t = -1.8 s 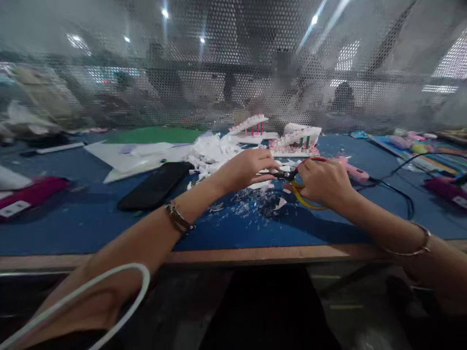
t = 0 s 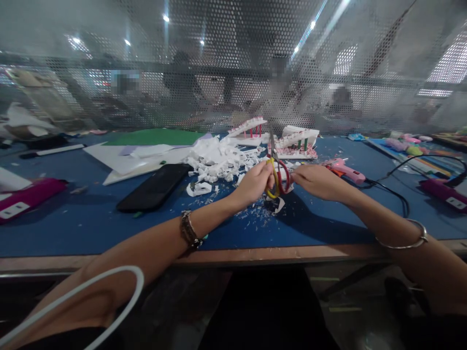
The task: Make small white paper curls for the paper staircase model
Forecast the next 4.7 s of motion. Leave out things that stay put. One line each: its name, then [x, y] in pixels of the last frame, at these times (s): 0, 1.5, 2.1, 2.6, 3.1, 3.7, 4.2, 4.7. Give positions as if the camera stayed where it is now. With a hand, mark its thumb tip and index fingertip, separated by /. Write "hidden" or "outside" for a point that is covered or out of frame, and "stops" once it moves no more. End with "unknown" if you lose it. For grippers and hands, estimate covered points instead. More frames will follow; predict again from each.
scissors with red and yellow handles: [276, 172] [274, 156] [278, 160] [287, 162] [319, 139] [262, 147] [252, 158] [259, 159]
small white paper piece: hidden hidden hidden hidden [269, 199] [250, 188] [259, 199] hidden
left hand: [272, 163]/[272, 176] [264, 151]/[269, 167] [272, 158]/[274, 176] [282, 164]/[291, 177] [271, 203]/[275, 202] [251, 193]/[256, 187] [259, 206]/[265, 202] [274, 197]/[279, 200]
right hand: [292, 175]/[296, 185] [292, 164]/[292, 161] [292, 159]/[287, 157] [290, 171]/[292, 154] [312, 141]/[317, 135] [262, 151]/[267, 143] [262, 153]/[261, 149] [277, 179]/[273, 179]

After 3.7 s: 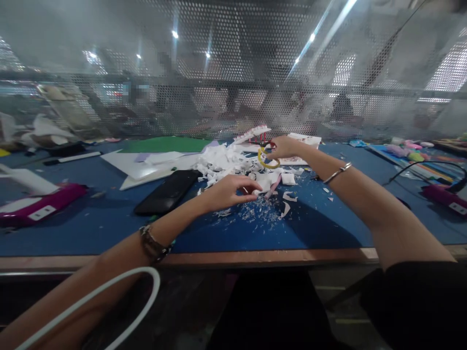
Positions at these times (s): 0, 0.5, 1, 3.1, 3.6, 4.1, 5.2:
scissors with red and yellow handles: [267, 154] [258, 164] [263, 166] stops
pink pen-style craft knife: [274, 186] [274, 186] hidden [313, 168] [313, 170] [311, 172] [315, 184]
small white paper piece: [256, 193] [266, 203] hidden [249, 210] stops
left hand: [258, 197]/[262, 191] [267, 209]/[272, 205] [280, 201]/[285, 204] unknown
right hand: [267, 157]/[272, 150] [267, 160]/[266, 156] [281, 184]/[278, 184] [286, 173]/[282, 174] [286, 175]/[282, 176] [290, 177]/[284, 179] [295, 188]/[289, 189]

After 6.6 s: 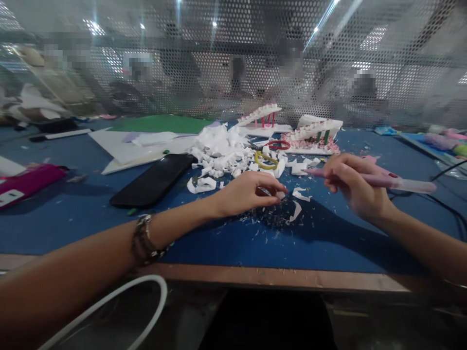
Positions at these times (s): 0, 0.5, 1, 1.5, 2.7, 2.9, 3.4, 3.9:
pink pen-style craft knife: [371, 180] [337, 197] [341, 205] [340, 211] [346, 213] stops
small white paper piece: [281, 194] [282, 209] stops
left hand: [281, 202]/[286, 197] [282, 215]/[289, 211] [283, 215]/[286, 211] [283, 214]/[284, 211] stops
right hand: [332, 166]/[325, 177] [302, 197]/[304, 208] [301, 205]/[297, 211] [294, 217]/[299, 212] stops

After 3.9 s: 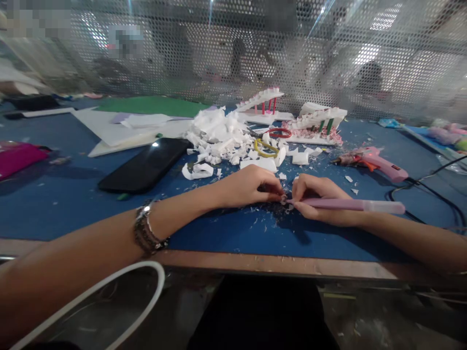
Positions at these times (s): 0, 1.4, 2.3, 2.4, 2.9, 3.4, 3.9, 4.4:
pink pen-style craft knife: [346, 204] [349, 193] [347, 194] [349, 192] [350, 196] [348, 198] stops

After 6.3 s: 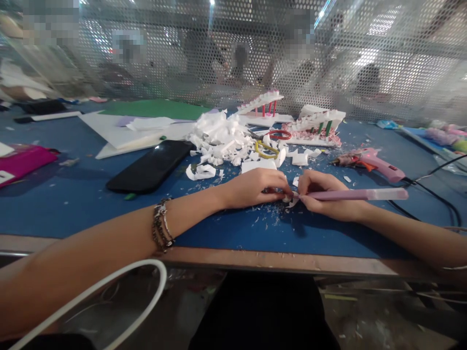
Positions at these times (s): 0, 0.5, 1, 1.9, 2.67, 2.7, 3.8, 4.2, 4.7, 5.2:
left hand: [285, 197]/[293, 197] [285, 195]/[286, 196] [284, 195]/[285, 195] [283, 196]/[284, 195] [288, 201]/[289, 198] [288, 202]/[289, 198] [284, 197]/[294, 194] [285, 202]/[287, 200] [287, 206]/[289, 202] [289, 207]/[288, 203]

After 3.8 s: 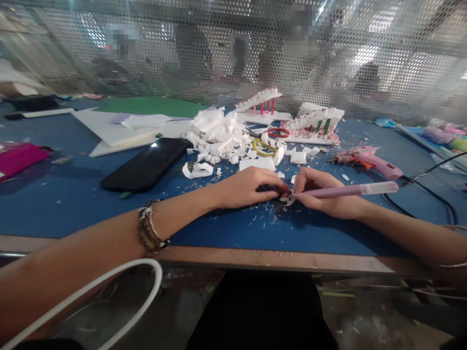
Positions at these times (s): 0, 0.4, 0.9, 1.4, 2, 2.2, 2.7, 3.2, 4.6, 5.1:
small white paper piece: [285, 197] [285, 199] [286, 200] [287, 203] stops
left hand: [281, 195]/[291, 192] [282, 200]/[285, 198] [285, 205]/[286, 200] [286, 205]/[286, 202] stops
right hand: [296, 198]/[302, 196] [297, 200]/[303, 198] [296, 200]/[303, 198] [298, 199]/[304, 197] [298, 202]/[305, 199] [297, 203]/[304, 199] [297, 203]/[304, 201] [298, 204]/[305, 201] [300, 207]/[307, 203] [299, 208]/[308, 204]

